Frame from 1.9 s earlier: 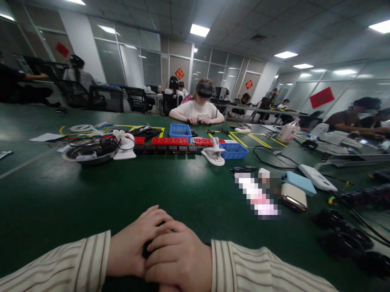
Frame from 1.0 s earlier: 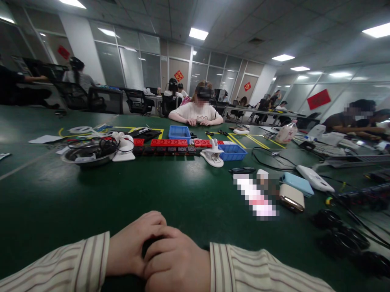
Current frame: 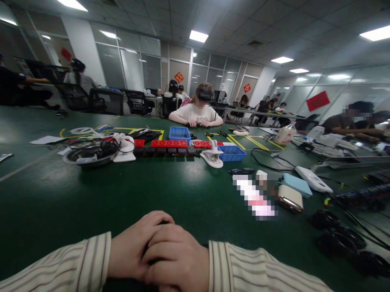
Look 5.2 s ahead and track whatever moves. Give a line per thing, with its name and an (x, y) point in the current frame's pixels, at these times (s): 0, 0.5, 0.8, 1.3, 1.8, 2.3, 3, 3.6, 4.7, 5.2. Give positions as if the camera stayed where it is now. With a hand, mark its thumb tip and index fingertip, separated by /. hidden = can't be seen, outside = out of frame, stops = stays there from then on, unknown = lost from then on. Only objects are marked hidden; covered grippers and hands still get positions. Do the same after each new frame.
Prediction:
black round plastic connector: (159, 250) (159, 249) (151, 247) (163, 248) (160, 249) (165, 246) (163, 253) (160, 263) (165, 255) (153, 265)
left hand: (159, 278)/(178, 232) (164, 279)/(172, 236) (158, 269)/(172, 238) (162, 280)/(175, 219) (162, 267)/(169, 242) (165, 272)/(168, 231) (166, 280)/(172, 228) (164, 275)/(173, 243) (169, 285)/(169, 240) (162, 276)/(169, 257)
right hand: outside/(151, 286) (136, 271)/(163, 239) (153, 284)/(152, 274) (162, 268)/(160, 228) (162, 257)/(151, 248) (153, 258)/(163, 236) (157, 268)/(155, 247) (167, 287)/(144, 272) (151, 271)/(163, 245) outside

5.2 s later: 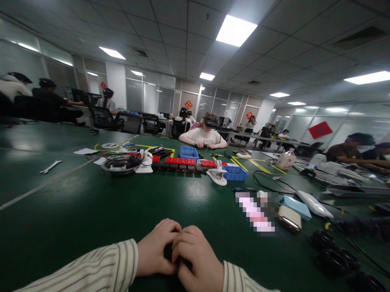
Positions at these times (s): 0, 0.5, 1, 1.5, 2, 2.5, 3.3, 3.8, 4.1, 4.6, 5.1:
black round plastic connector: (172, 252) (182, 250) (173, 248) (182, 247) (180, 251) stops
left hand: (176, 268)/(182, 252) (186, 280)/(186, 238) (175, 274)/(184, 251) (180, 268)/(183, 242) (177, 271)/(185, 246) stops
right hand: (185, 270)/(176, 268) (176, 250)/(183, 238) (177, 254)/(173, 250) (178, 258)/(182, 232) (199, 223)/(195, 206) (239, 204)/(255, 197) (240, 203)/(257, 199) (240, 203)/(257, 198) (241, 203)/(256, 198) (241, 203)/(256, 197) (238, 200)/(254, 193)

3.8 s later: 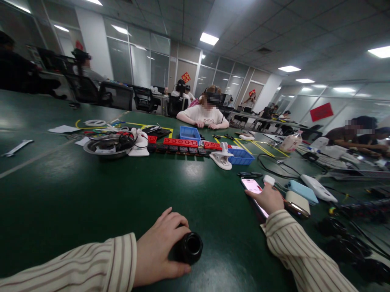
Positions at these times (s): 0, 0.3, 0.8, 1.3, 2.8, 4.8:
black round plastic connector: (189, 247) (189, 248) (189, 248) (189, 247) (189, 251) outside
black round plastic connector: (332, 228) (332, 228) (332, 228) (332, 228) (332, 228) (194, 220)
left hand: (185, 274)/(192, 242) (186, 272)/(193, 242) (185, 272)/(192, 242) (185, 272)/(191, 242) (185, 271)/(190, 245) (5, 217)/(3, 201)
right hand: (248, 189)/(265, 184) (248, 189)/(264, 184) (248, 189)/(265, 182) (246, 187)/(264, 179) (176, 273)/(187, 238) (189, 240)/(188, 225)

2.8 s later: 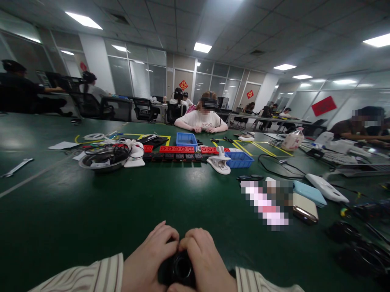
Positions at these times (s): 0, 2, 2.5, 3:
black round plastic connector: (180, 269) outside outside hidden
black round plastic connector: (343, 234) (193, 232) stops
left hand: outside/(183, 262) outside unknown
right hand: outside/(178, 254) (179, 257)/(179, 239) stops

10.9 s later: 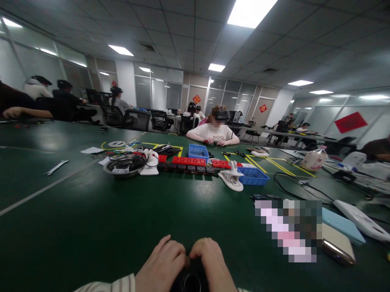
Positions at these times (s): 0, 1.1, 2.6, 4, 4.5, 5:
black round plastic connector: (190, 281) outside outside outside outside (178, 288)
left hand: outside/(186, 270) outside/(185, 290) outside/(190, 284) outside/(198, 284) outside/(194, 286) outside/(194, 269)
right hand: (178, 278)/(185, 261) outside outside/(190, 275) outside outside/(192, 283) outside

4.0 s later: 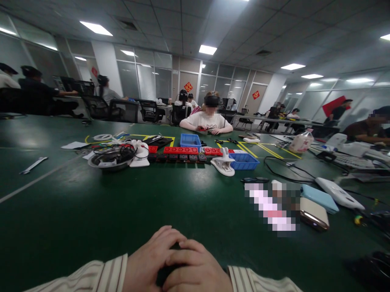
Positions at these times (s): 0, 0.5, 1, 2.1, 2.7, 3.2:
black round plastic connector: (168, 272) (181, 277) (170, 267) (169, 264) (176, 271) (179, 271)
left hand: outside/(190, 262) outside/(187, 263) outside/(186, 249) outside/(189, 246) outside/(183, 257) outside/(187, 240)
right hand: outside outside/(183, 261) outside/(163, 291) outside/(161, 272) (169, 290)/(168, 268) outside/(171, 254)

